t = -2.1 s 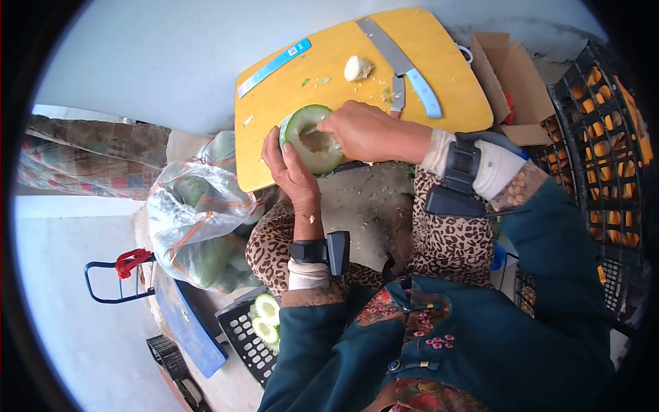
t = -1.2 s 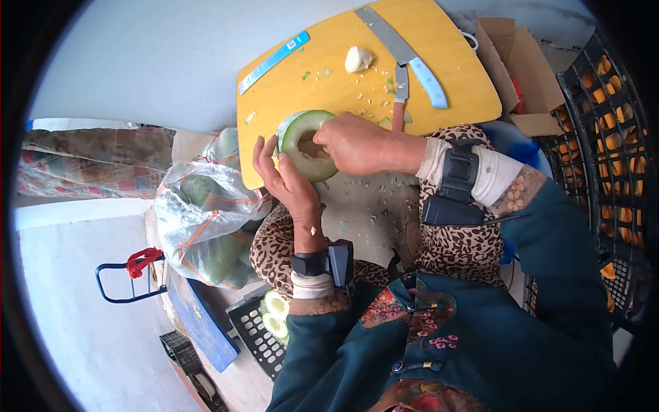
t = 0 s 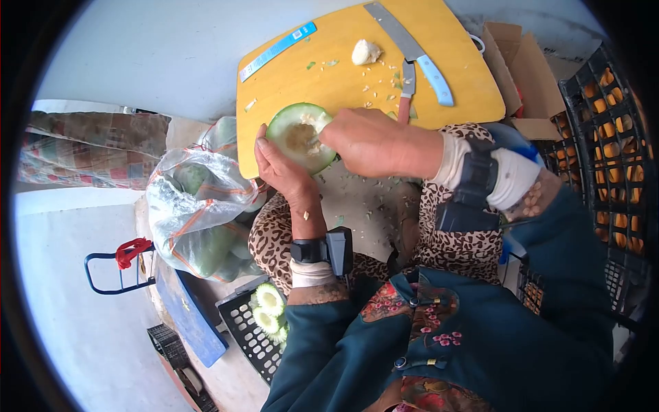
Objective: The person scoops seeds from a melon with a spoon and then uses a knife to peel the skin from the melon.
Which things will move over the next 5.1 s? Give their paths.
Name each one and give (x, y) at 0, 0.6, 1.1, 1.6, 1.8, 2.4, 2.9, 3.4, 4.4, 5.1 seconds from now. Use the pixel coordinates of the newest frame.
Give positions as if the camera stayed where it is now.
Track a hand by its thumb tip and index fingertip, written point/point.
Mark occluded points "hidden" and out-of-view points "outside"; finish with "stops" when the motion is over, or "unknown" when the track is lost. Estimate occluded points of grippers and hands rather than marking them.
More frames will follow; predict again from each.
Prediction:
hollowed green melon half: (302, 138) (300, 124) (294, 127) (299, 135) (300, 133) (311, 130) (307, 130) (303, 130) (311, 133) (310, 137)
metal spoon: (315, 143) (305, 132) (296, 124) (314, 150) (295, 129) (318, 143) (310, 139) (303, 134) hidden hidden
left hand: (258, 140)/(268, 123) (263, 136)/(267, 123) (257, 135)/(265, 121) (260, 139)/(266, 124) (263, 136)/(268, 123) (276, 128)/(275, 119) (275, 132)/(276, 121) (273, 134)/(276, 122) (281, 133)/(279, 122) (286, 132)/(281, 121)
right hand: (355, 151)/(349, 150) (327, 160)/(322, 159) (325, 147)/(321, 144) (341, 150)/(338, 151) (334, 139)/(330, 139) (355, 150)/(347, 151) (343, 150)/(338, 147) (342, 148)/(335, 146) (346, 142)/(344, 145) (331, 125)/(327, 127)

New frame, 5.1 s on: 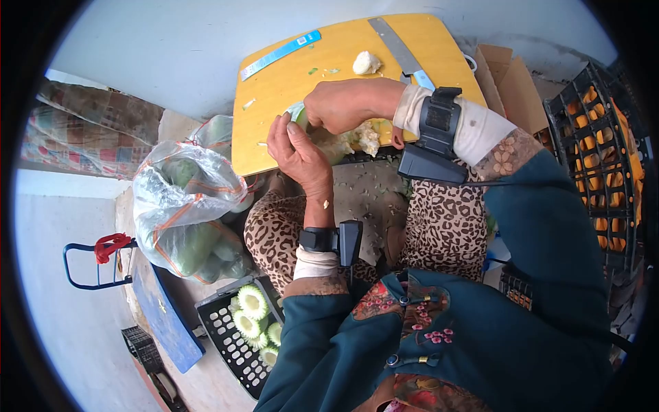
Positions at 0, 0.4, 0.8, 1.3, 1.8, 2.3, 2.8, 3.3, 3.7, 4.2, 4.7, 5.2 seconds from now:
hollowed green melon half: (314, 134) (314, 126) (317, 119) (304, 121) (323, 113) (308, 114) (316, 108) (311, 105) (309, 104) (309, 102) (294, 107) (294, 111)
metal spoon: hidden hidden hidden (313, 117) (326, 113) (340, 108) (355, 103) (360, 110) (312, 98) (334, 100) (297, 105) (302, 107)
left hand: (292, 126)/(287, 117) (303, 129)/(286, 121) (294, 122)/(276, 115) (279, 130)/(268, 124) (304, 104)/(290, 97) (277, 109)/(276, 102) (286, 90)/(285, 87) (279, 82)/(288, 83) (276, 80)/(288, 83) (275, 79)/(286, 81) (254, 95)/(276, 90) (255, 97)/(274, 92)
right hand: (336, 124)/(331, 126) (348, 126)/(340, 129) (380, 108)/(375, 109) (341, 122)/(337, 122) (366, 116)/(369, 113) (336, 122)/(335, 116) (380, 100)/(376, 98) (385, 99)/(369, 100) (339, 98)/(329, 95) (356, 93)/(351, 93) (317, 114)/(311, 111) (330, 115)/(317, 114)

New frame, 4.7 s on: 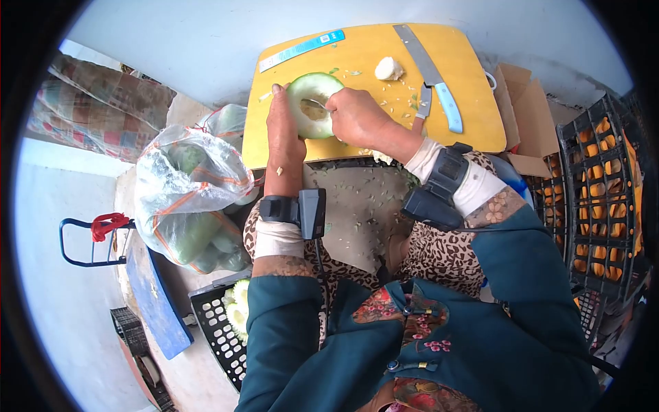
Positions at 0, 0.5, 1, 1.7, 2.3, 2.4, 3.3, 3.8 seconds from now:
hollowed green melon half: (313, 105) (313, 110) (322, 108) (322, 105) (326, 101) (323, 102) (326, 98) (315, 98)
metal spoon: (317, 104) (323, 107) (322, 105) (325, 105) (323, 102) (331, 115) (326, 113) (310, 95)
left hand: (274, 88)/(296, 86) (275, 90)/(294, 87) (289, 81)/(303, 84) (288, 82)/(302, 83) (290, 80)/(300, 82) (287, 82)/(299, 84) (287, 83)/(295, 86) (279, 86)/(292, 87)
right hand: (337, 115)/(331, 112) (351, 118)/(337, 115) (350, 125)/(340, 116) (354, 125)/(346, 115) (346, 129)/(340, 119) (354, 137)/(349, 128) (349, 130)/(347, 125) (335, 112)/(334, 113)

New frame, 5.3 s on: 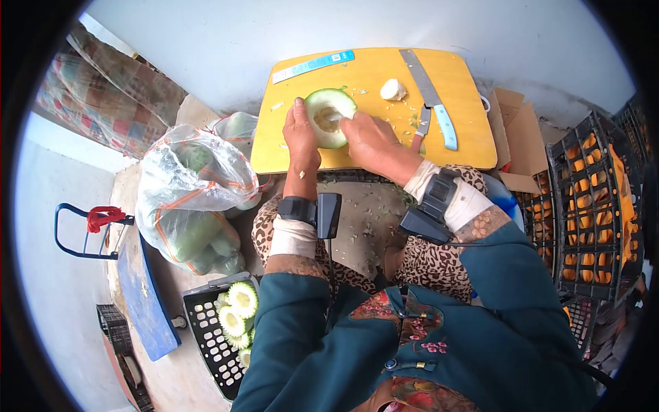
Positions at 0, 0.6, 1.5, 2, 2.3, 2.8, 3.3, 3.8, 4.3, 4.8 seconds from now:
hollowed green melon half: (329, 116) (334, 119) (333, 126) (336, 126) (344, 126) (345, 124) (349, 125) (350, 122) (345, 123) (341, 118)
metal spoon: (336, 116) hidden hidden hidden (350, 121) (353, 119) (357, 116) (361, 113) hidden hidden
left hand: (297, 99)/(308, 99) (303, 101)/(312, 100) (308, 103)/(316, 101) (312, 101)/(318, 100) (322, 100)/(326, 100) (326, 100)/(325, 100) (331, 99)/(328, 98) (324, 97)/(324, 99) (321, 97)/(323, 98) (314, 98)/(318, 99)
right hand: (354, 136)/(352, 134) (351, 139)/(346, 140) (372, 134)/(370, 134) (366, 137)/(362, 137) (378, 138)/(376, 136) (376, 136)/(371, 135) (377, 130)/(372, 129) (390, 116)/(383, 114) (371, 133)/(369, 132) (357, 139)/(353, 139)

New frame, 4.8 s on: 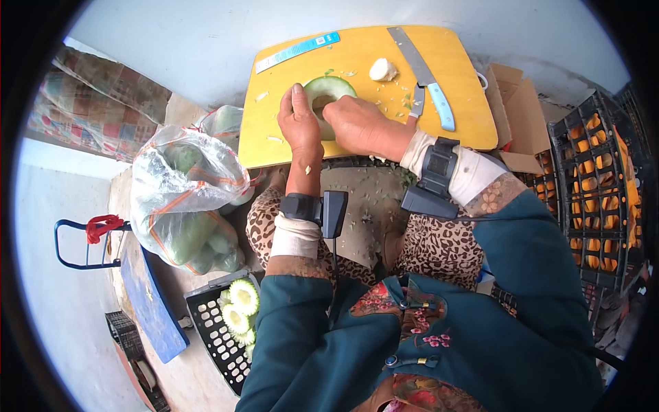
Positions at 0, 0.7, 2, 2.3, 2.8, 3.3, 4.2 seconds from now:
hollowed green melon half: (327, 104) (330, 114) (300, 103) (299, 103) (299, 101) (295, 103) (300, 96)
metal spoon: hidden (336, 120) (334, 90) (325, 90) (305, 128) (330, 97) (333, 75)
left hand: (295, 85)/(301, 85) (301, 90)/(304, 88) (257, 97)/(281, 94) (256, 98)/(282, 94) (256, 103)/(283, 99) (255, 104)/(282, 100) (262, 86)/(283, 87)
right hand: (345, 126)/(340, 126) (364, 121)/(350, 120) (360, 96)/(352, 92) (354, 107)/(343, 102) (335, 134)/(324, 122) (352, 112)/(343, 100) (338, 89)/(335, 83)

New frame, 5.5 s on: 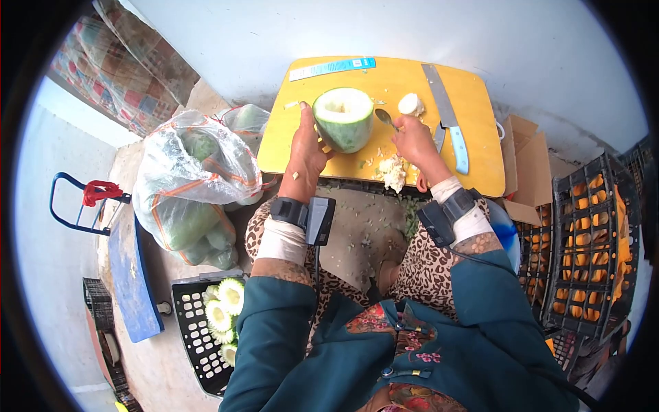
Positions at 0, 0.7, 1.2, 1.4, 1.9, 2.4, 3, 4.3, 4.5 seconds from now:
metal spoon: (388, 121) (438, 145) (474, 142) (484, 144) (485, 146) (480, 150) (470, 157) stops
small knife with reddish-brown handle: (439, 141) (439, 141) (439, 141) (439, 141) (451, 147) (443, 135) (280, 99) (259, 113) (258, 111)
long knife with light blue handle: (447, 116) (447, 116) (447, 116) (447, 116) (447, 116) (451, 116) (458, 181) (455, 142) (453, 143)
left hand: (305, 103)/(321, 113) (396, 208)/(392, 210) (404, 196)/(401, 188) (409, 164)/(406, 147) (430, 177)/(428, 160) (431, 161)/(421, 154) (311, 103)/(312, 113) (291, 109)/(291, 119) (291, 107)/(292, 119)
right hand: (396, 134)/(396, 125) (447, 157)/(446, 150) (475, 156)/(477, 152) (484, 157)/(485, 151) (481, 159)/(484, 154) (458, 145)/(459, 146) (495, 229)/(501, 221) (490, 177)/(498, 174) (489, 183)/(495, 179)

